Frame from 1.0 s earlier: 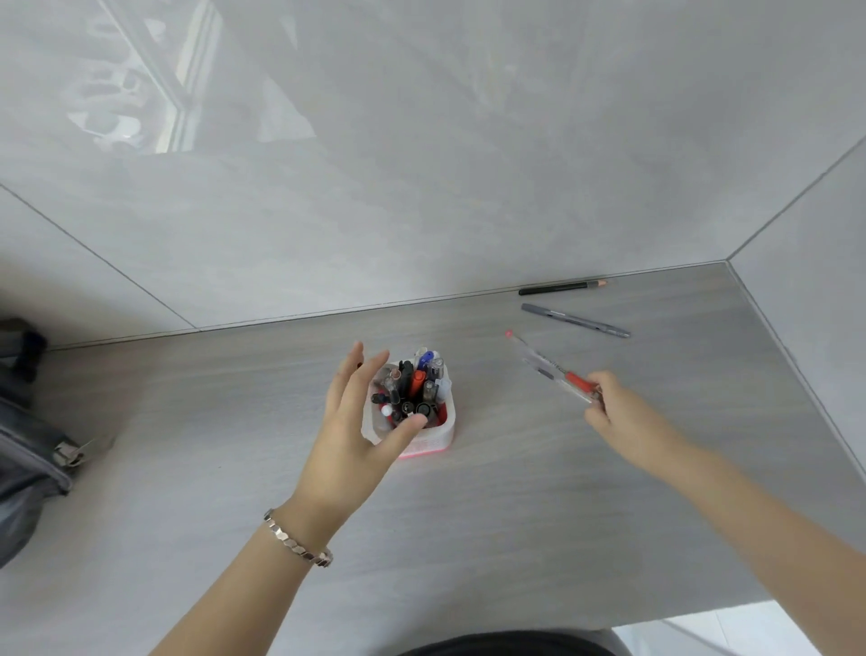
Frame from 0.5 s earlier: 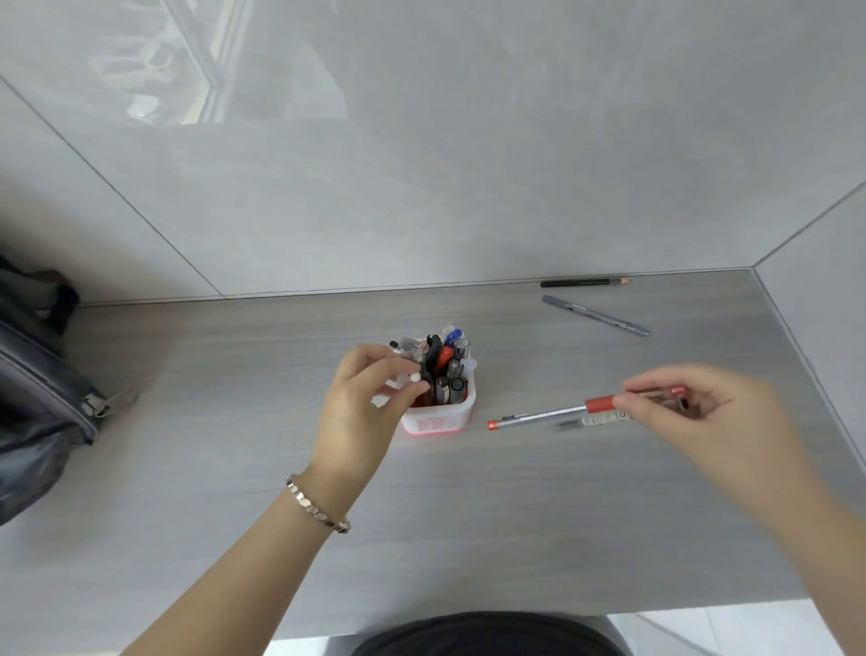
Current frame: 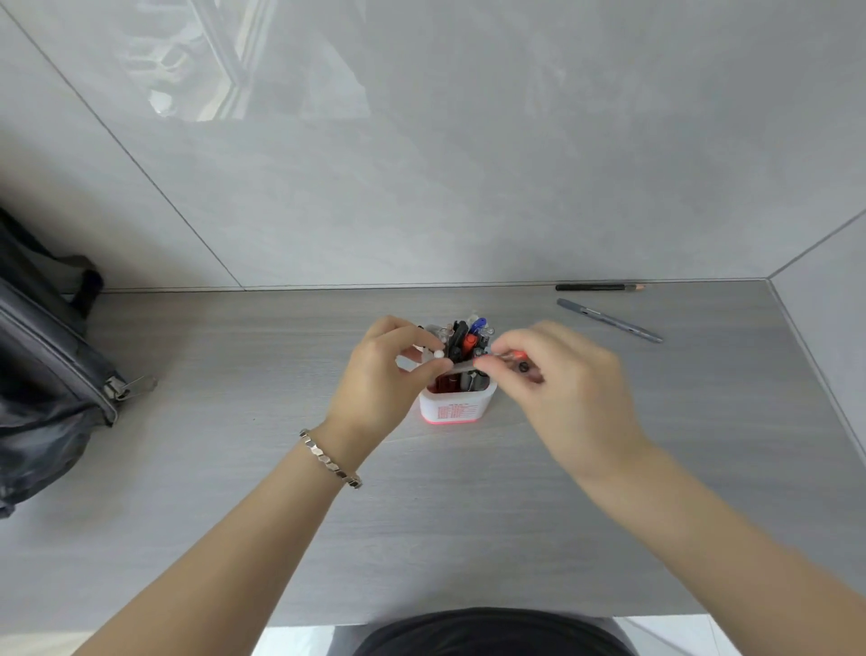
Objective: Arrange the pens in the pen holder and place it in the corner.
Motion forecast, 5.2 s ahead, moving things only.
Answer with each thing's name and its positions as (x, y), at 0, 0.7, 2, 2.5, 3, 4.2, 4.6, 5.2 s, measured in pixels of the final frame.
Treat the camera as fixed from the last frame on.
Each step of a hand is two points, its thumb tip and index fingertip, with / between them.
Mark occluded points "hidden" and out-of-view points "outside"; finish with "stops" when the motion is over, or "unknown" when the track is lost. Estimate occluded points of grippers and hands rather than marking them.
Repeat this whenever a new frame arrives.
red-capped pen: (476, 363) (443, 360) stops
clear pen with white label: (590, 393) (532, 353) hidden hidden hidden hidden hidden hidden
gray pen: (610, 321) (610, 321) (610, 321) (596, 307) (575, 375) hidden hidden hidden
black pen with rose gold end: (599, 287) (599, 287) (599, 287) (594, 306) (599, 358) (448, 261) (572, 388) (446, 329)
left hand: (448, 360)/(446, 350) (447, 369)/(446, 360) (467, 360)/(476, 309) (455, 357)/(471, 314) (451, 356)/(463, 314) (463, 389)/(466, 337) (455, 365)/(459, 332) (452, 369)/(451, 322)
right hand: (480, 360)/(493, 352) (545, 327)/(557, 317) (624, 314)/(624, 278) (622, 341)/(625, 319) (584, 411)/(591, 403) (454, 306)/(456, 334) (569, 410)/(564, 396) (455, 356)/(459, 348)

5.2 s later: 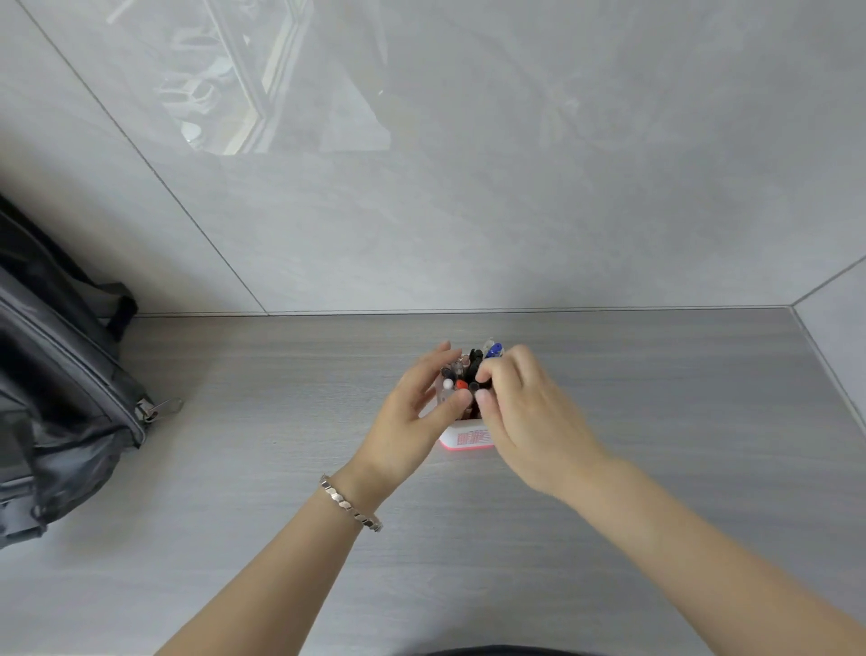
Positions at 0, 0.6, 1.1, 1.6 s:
white and pink pen holder: (467, 417) (471, 411) (379, 344) (381, 324)
left hand: (472, 399)/(471, 353) (502, 435)/(462, 340) (405, 320)/(340, 288) (408, 309)/(326, 268)
right hand: (475, 387)/(479, 378) (490, 409)/(481, 387) (525, 389)/(516, 382) (525, 377)/(515, 376)

